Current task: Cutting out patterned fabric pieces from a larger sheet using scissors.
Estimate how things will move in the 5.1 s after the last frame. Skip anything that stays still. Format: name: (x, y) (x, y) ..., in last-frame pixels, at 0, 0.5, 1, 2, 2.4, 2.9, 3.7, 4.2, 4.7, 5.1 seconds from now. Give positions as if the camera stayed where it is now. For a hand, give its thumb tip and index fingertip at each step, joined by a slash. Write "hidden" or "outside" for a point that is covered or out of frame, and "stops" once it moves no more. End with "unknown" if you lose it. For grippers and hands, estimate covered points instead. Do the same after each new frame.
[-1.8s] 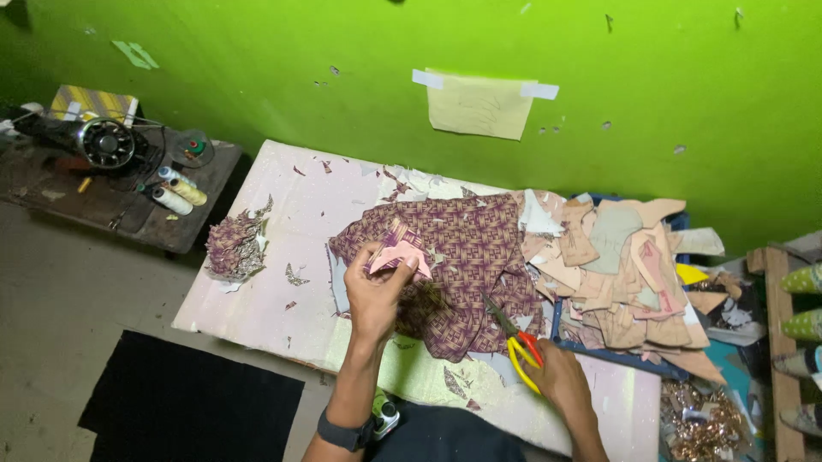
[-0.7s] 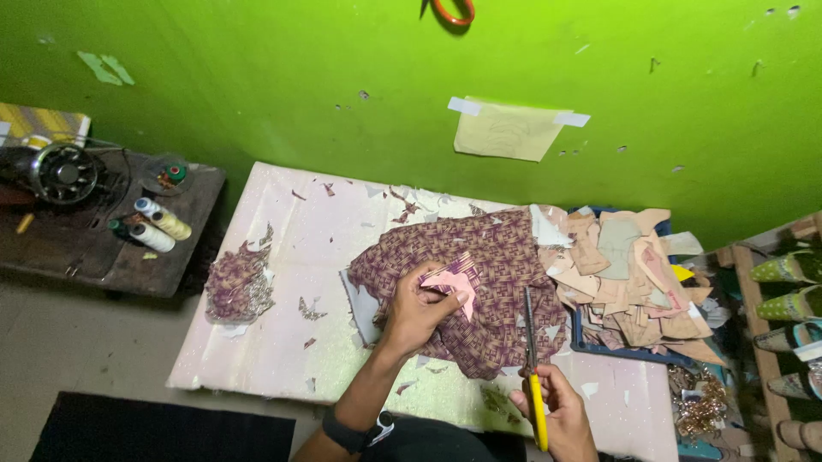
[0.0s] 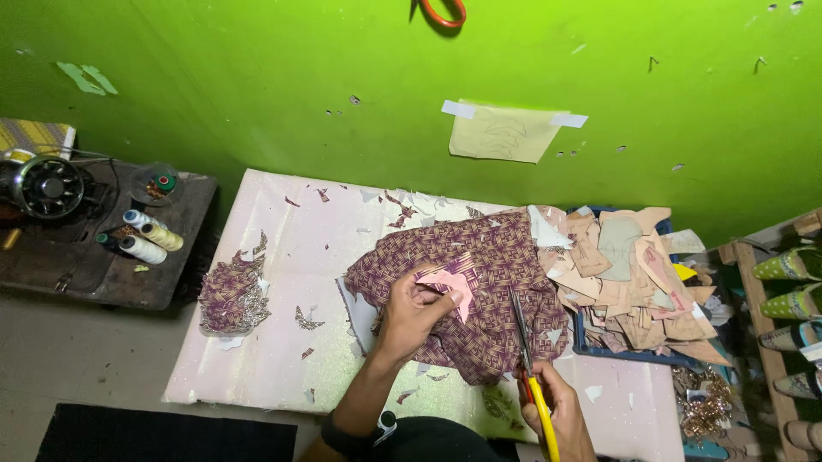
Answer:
scissors with red and yellow handles: (529, 368) (514, 366) (509, 363) (520, 381) (523, 386) (524, 388) (521, 385) (530, 383) stops
pink template with patterned fabric piece: (452, 281) (458, 285) (462, 287) (480, 309) (483, 312) (491, 320) (490, 321) (501, 326) (494, 328) (496, 337)
left hand: (457, 295)/(453, 276) (463, 300)/(461, 281) (470, 302)/(467, 284) (487, 326)/(481, 306) (491, 329)/(485, 313) (497, 336)/(491, 314) (496, 329)/(492, 324) (509, 334)/(504, 326) (501, 329)/(500, 321) (506, 340)/(505, 332)
right hand: (521, 399)/(521, 375) (520, 398)/(503, 380) (520, 398)/(497, 391) (533, 426)/(510, 408) (533, 431)/(518, 413) (531, 431)/(517, 413) (522, 426)/(513, 404) (530, 420)/(516, 407) (529, 423)/(516, 405) (536, 428)/(511, 406)

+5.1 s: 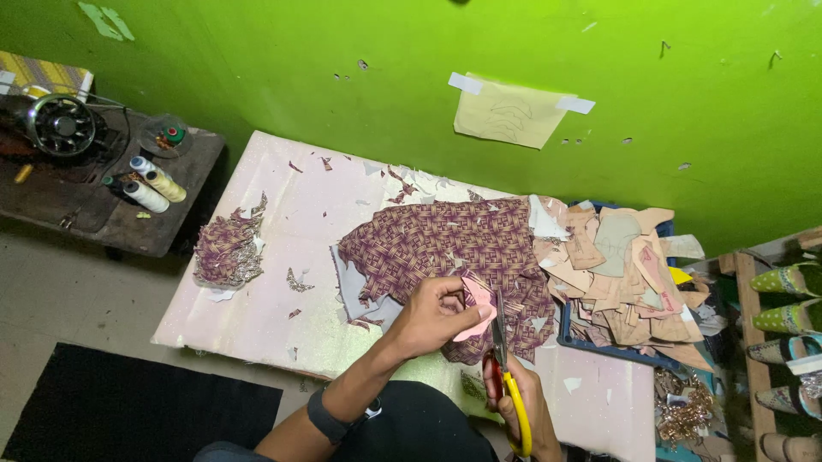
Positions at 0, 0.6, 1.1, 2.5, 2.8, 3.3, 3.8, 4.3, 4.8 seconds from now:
scissors with red and yellow handles: (502, 361) (506, 366) (504, 367) (521, 350) (516, 350) (496, 366) (495, 366) (497, 365) (539, 353)
pink template with patterned fabric piece: (477, 307) (477, 305) (477, 309) (484, 320) (471, 301) (467, 314) (465, 318) (467, 324) (474, 361)
left hand: (485, 309)/(486, 304) (484, 303)/(477, 307) (484, 309)/(475, 312) (489, 325)/(478, 323) (475, 305)/(466, 308) (472, 318)/(460, 323) (470, 322)/(460, 324) (471, 333)/(458, 330) (475, 375)/(466, 361)
right hand: (505, 395)/(486, 378) (507, 398)/(497, 389) (503, 400)/(495, 389) (524, 386)/(501, 367) (525, 380)/(500, 367) (497, 393)/(484, 384) (494, 391)/(487, 389) (491, 394)/(487, 390) (488, 371)/(508, 359)

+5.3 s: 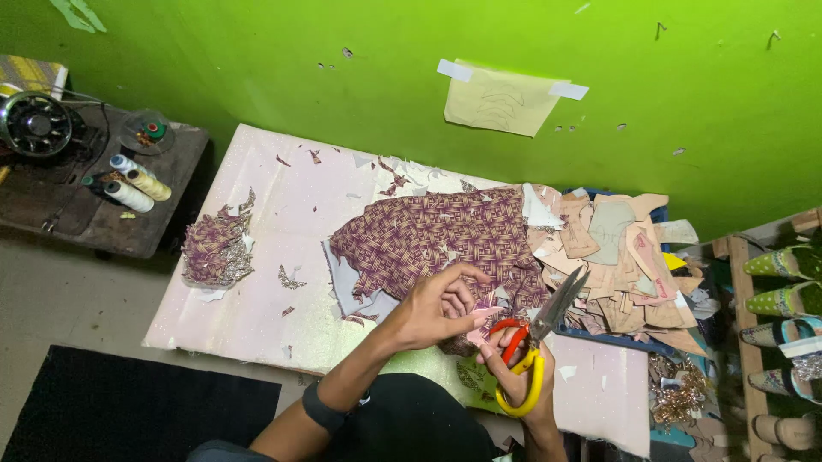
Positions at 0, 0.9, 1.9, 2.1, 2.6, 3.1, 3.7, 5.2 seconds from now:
scissors with red and yellow handles: (534, 336) (541, 336) (541, 338) (521, 347) (495, 366) (492, 366) (495, 364) (550, 327)
pink template with patterned fabric piece: (482, 323) (486, 318) (483, 307) (471, 293) (469, 291) (466, 293) (468, 292) (475, 338)
left hand: (475, 321)/(485, 285) (477, 325)/(496, 301) (476, 317)/(480, 291) (467, 303)/(469, 275) (462, 301)/(470, 270) (460, 304)/(469, 274) (463, 303)/(471, 268) (461, 347)/(483, 321)
right hand: (486, 351)/(503, 342) (490, 348)/(504, 344) (496, 350)/(506, 346) (507, 365)/(508, 367) (503, 403)/(487, 385) (495, 402)/(490, 383) (496, 407)/(499, 386) (503, 341)/(519, 334)

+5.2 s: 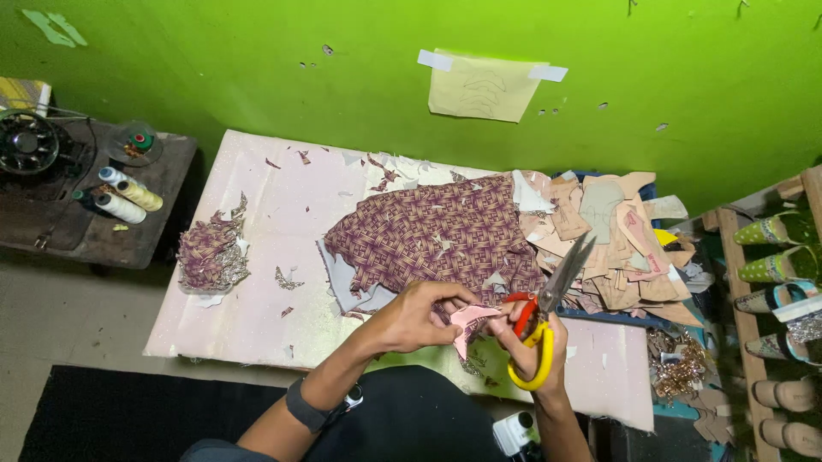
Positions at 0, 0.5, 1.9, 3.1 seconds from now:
scissors with red and yellow handles: (543, 308) (546, 306) (530, 384) (541, 389)
pink template with patterned fabric piece: (470, 323) (466, 333) (446, 342) (468, 341)
left hand: (457, 333)/(477, 306) (454, 343)/(489, 316) (427, 345)/(484, 352) (445, 342)/(508, 354)
right hand: (499, 325)/(513, 316) (498, 320)/(512, 316) (567, 440)/(542, 393) (609, 451)/(543, 413)

